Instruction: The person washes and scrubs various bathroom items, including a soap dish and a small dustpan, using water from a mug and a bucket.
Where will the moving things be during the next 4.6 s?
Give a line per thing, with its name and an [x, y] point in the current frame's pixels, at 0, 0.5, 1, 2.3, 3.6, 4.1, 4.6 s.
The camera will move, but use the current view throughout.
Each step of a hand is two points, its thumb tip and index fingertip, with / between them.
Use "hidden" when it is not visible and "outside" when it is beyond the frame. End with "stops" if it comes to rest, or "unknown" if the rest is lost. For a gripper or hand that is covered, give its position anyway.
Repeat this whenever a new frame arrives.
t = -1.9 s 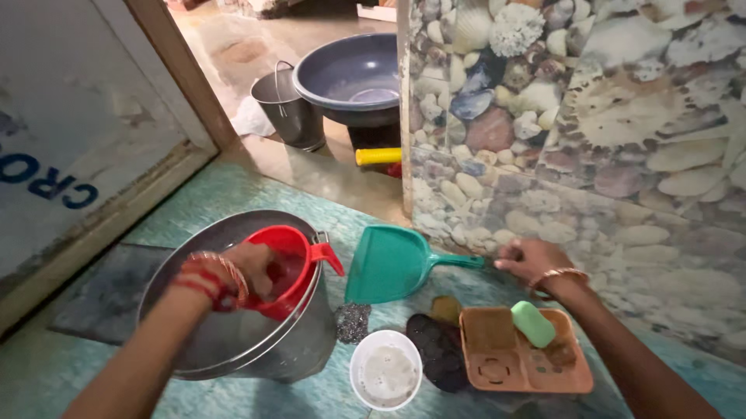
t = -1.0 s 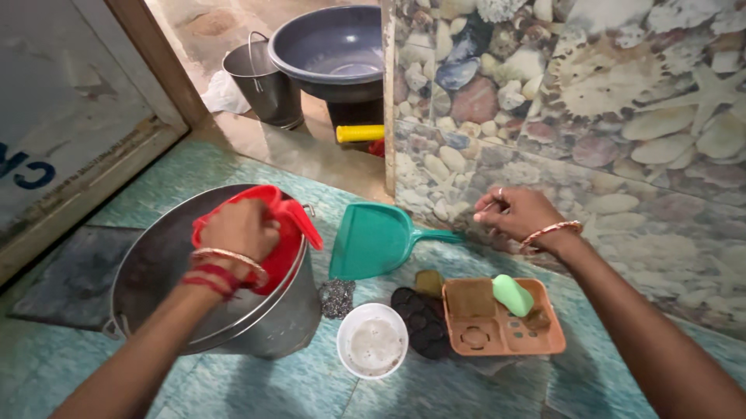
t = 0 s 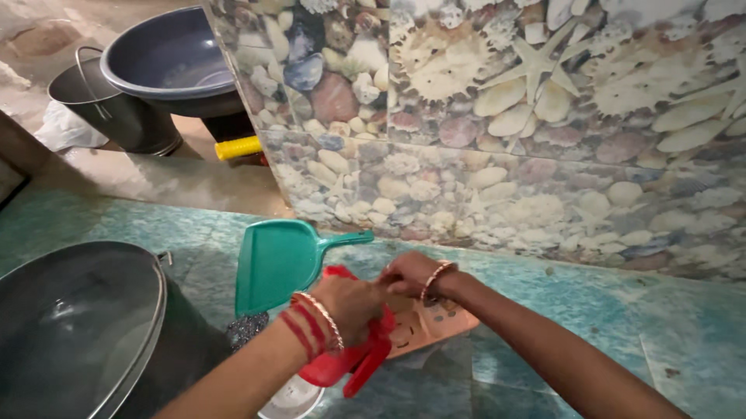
red plastic mug: [346, 332] [349, 289] [329, 293] [344, 280] [376, 271] [370, 276] [386, 262]
green soap bar: [421, 278] [421, 278] [421, 278] [421, 278] [429, 286] [435, 282] [441, 277]
yellow-brown soap block: hidden hidden [388, 301] hidden [498, 288] stops
left hand: [362, 327]/[369, 319] [352, 313]/[354, 310] [326, 328]/[330, 318] [377, 299]/[366, 304] [395, 294]/[392, 292] [406, 300]/[401, 302] [417, 279]/[410, 280]
right hand: [391, 290]/[379, 280] [384, 286]/[388, 280] [394, 310]/[380, 282] [379, 303]/[365, 289] [432, 305]/[426, 281] [417, 294]/[416, 290] [437, 266]/[429, 255]

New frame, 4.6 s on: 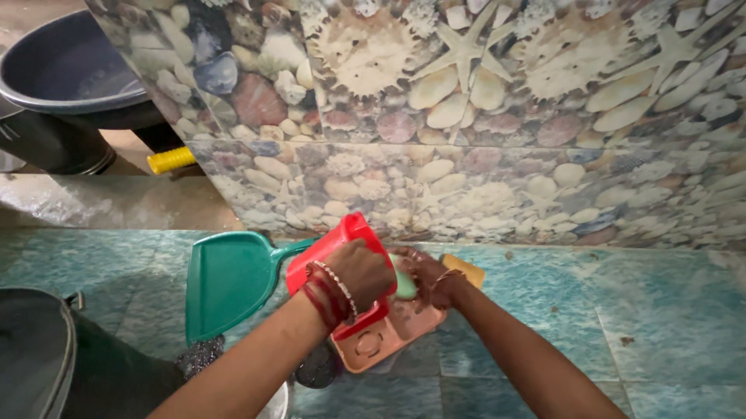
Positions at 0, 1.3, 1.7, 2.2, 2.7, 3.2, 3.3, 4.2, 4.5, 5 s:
red plastic mug: [340, 270] [316, 268] [304, 273] [294, 269] [298, 270] [298, 275] [295, 274] [282, 266] [278, 266] [294, 270]
orange plastic soap dish: [387, 322] [382, 313] [382, 316] [380, 315] [393, 323] [388, 307] [388, 305] [371, 297] [377, 292] [376, 291]
green soap bar: [402, 277] [418, 261] stops
left hand: [374, 285]/[368, 287] [311, 299]/[322, 292] [300, 302]/[306, 296] [294, 296]/[302, 292] [302, 302]/[311, 295] [308, 301]/[310, 299] [302, 303]/[304, 300] [285, 297]/[287, 292] [280, 298]/[282, 292] [306, 293]/[309, 288]
right hand: [398, 266]/[390, 255] [423, 315]/[405, 304] [391, 290]/[391, 283] [381, 333]/[373, 325] [379, 331]/[379, 328] [377, 319]/[371, 311] [374, 321]/[369, 307] [362, 272]/[354, 257] [374, 293]/[369, 285] [384, 289]/[386, 289]

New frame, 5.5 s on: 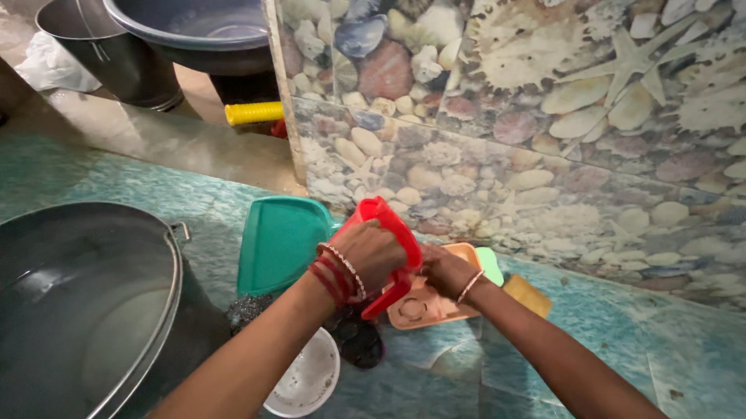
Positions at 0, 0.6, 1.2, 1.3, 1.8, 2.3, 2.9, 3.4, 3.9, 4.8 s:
red plastic mug: [378, 248] [367, 242] [374, 224] [377, 230] [373, 236] [371, 240] [387, 278] [373, 235] [361, 278] [316, 238]
orange plastic soap dish: [434, 287] [433, 282] [445, 291] [442, 279] [433, 297] [437, 324] [452, 329] [445, 324] [445, 323] [440, 308]
left hand: [386, 270]/[388, 266] [379, 259]/[380, 258] [388, 236]/[386, 235] [390, 245]/[392, 241] [387, 252]/[393, 250] [388, 263]/[386, 258] [460, 325]/[453, 310] [374, 242]/[383, 232] [398, 298]/[397, 296] [344, 261]/[349, 250]
right hand: [425, 274]/[402, 263] [444, 321]/[438, 305] [479, 258]/[480, 271] [473, 254]/[465, 256] [458, 261]/[457, 271] [431, 357]/[430, 348] [418, 297]/[416, 291] [415, 293]/[410, 281] [403, 267]/[405, 271] [454, 354]/[461, 347]

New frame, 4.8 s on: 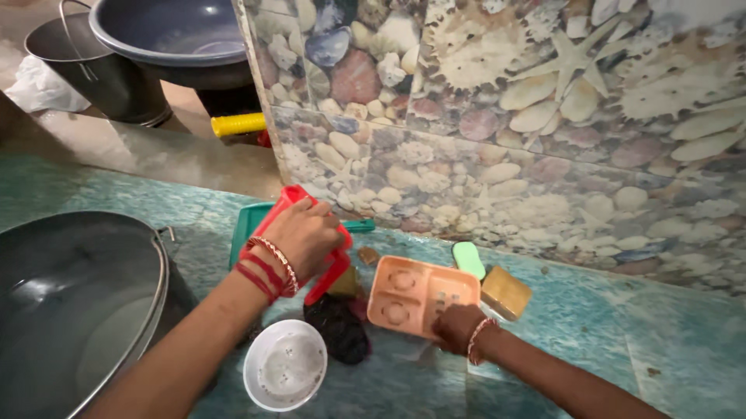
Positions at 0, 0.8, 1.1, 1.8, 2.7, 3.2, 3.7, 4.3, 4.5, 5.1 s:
red plastic mug: [297, 239] [303, 221] [308, 224] [315, 228] [55, 280] [111, 311] outside [356, 285] [407, 319] [373, 271]
orange plastic soap dish: [423, 299] [439, 276] [436, 277] [412, 303] [382, 342] stops
left hand: [325, 258]/[329, 248] [324, 236]/[333, 221] [333, 241]/[335, 228] [331, 245]/[338, 234] outside [52, 307]/[31, 333] outside [343, 306]/[356, 298] [400, 332]/[411, 325] [365, 287]/[374, 286]
right hand: [441, 342]/[448, 336] [476, 245]/[478, 254] [471, 246]/[475, 260] [411, 355]/[413, 337] [232, 209]/[239, 206] [123, 210]/[131, 209] [205, 175]/[213, 177] [379, 219]/[378, 231] [397, 254]/[386, 260] [395, 257]/[401, 267]

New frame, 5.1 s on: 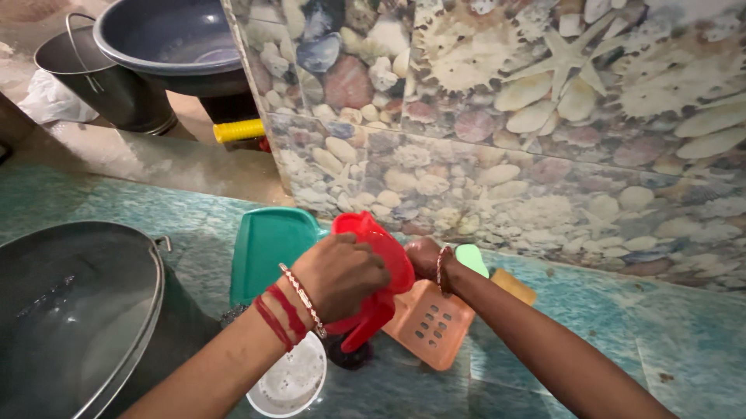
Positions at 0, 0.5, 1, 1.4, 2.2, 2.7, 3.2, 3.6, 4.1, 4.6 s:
red plastic mug: [368, 274] [364, 279] [362, 267] [370, 250] [359, 258] [349, 248] [343, 261] [352, 277] [376, 270] [316, 239]
orange plastic soap dish: [422, 320] [419, 315] [418, 301] [425, 282] [419, 311] stops
green soap bar: [471, 260] [471, 260] [471, 260] [471, 260] [471, 260] [464, 255] [461, 253] [434, 259] [408, 240] [455, 273]
left hand: [361, 290]/[369, 288] [371, 297]/[368, 296] [349, 277]/[364, 273] [353, 265]/[369, 258] [335, 280]/[356, 271] [328, 287]/[342, 269] [326, 293]/[335, 279] [334, 288]/[348, 282] [379, 280]/[385, 276] [300, 268]/[311, 254]
right hand: [395, 259]/[400, 269] [384, 328]/[388, 312] [417, 250]/[414, 248] [447, 248]/[443, 253] [445, 280]/[443, 271] [455, 271]/[465, 252] [452, 275]/[467, 249] [419, 268]/[425, 249] [395, 246]/[398, 235] [453, 266]/[451, 242]

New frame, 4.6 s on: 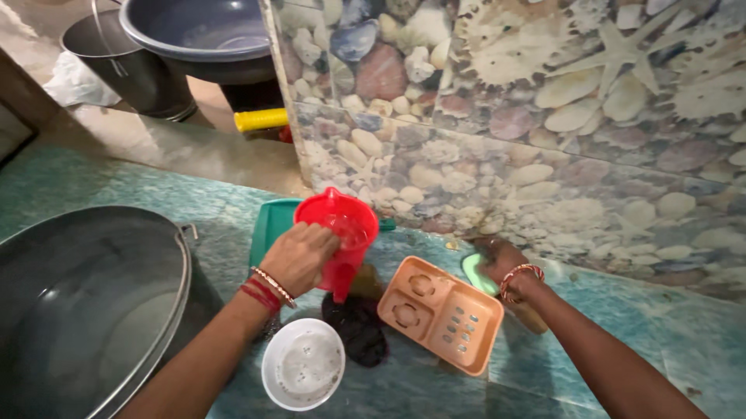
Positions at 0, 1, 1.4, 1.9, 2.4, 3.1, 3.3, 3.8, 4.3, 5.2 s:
red plastic mug: [337, 233] [281, 237] stops
black scrub brush: [356, 331] [348, 325] [349, 334] [366, 292] [397, 283] [442, 271] [452, 280] [439, 280] [426, 272] [438, 296]
left hand: [321, 262]/[334, 248] [309, 270]/[304, 250] [344, 267]/[343, 249] [351, 257]/[341, 240] [370, 272]/[365, 255] [432, 324]/[394, 276] [448, 333]/[402, 276] [427, 326]/[387, 269] [421, 325]/[385, 271] [426, 329]/[387, 276]
right hand: [476, 266]/[474, 242] [359, 343]/[336, 295] [356, 375]/[340, 307] [359, 316]/[371, 285] [360, 352]/[344, 311] [459, 301]/[442, 253] [475, 308]/[444, 265] [461, 312]/[434, 272] [441, 300]/[424, 259] [441, 324]/[440, 282]

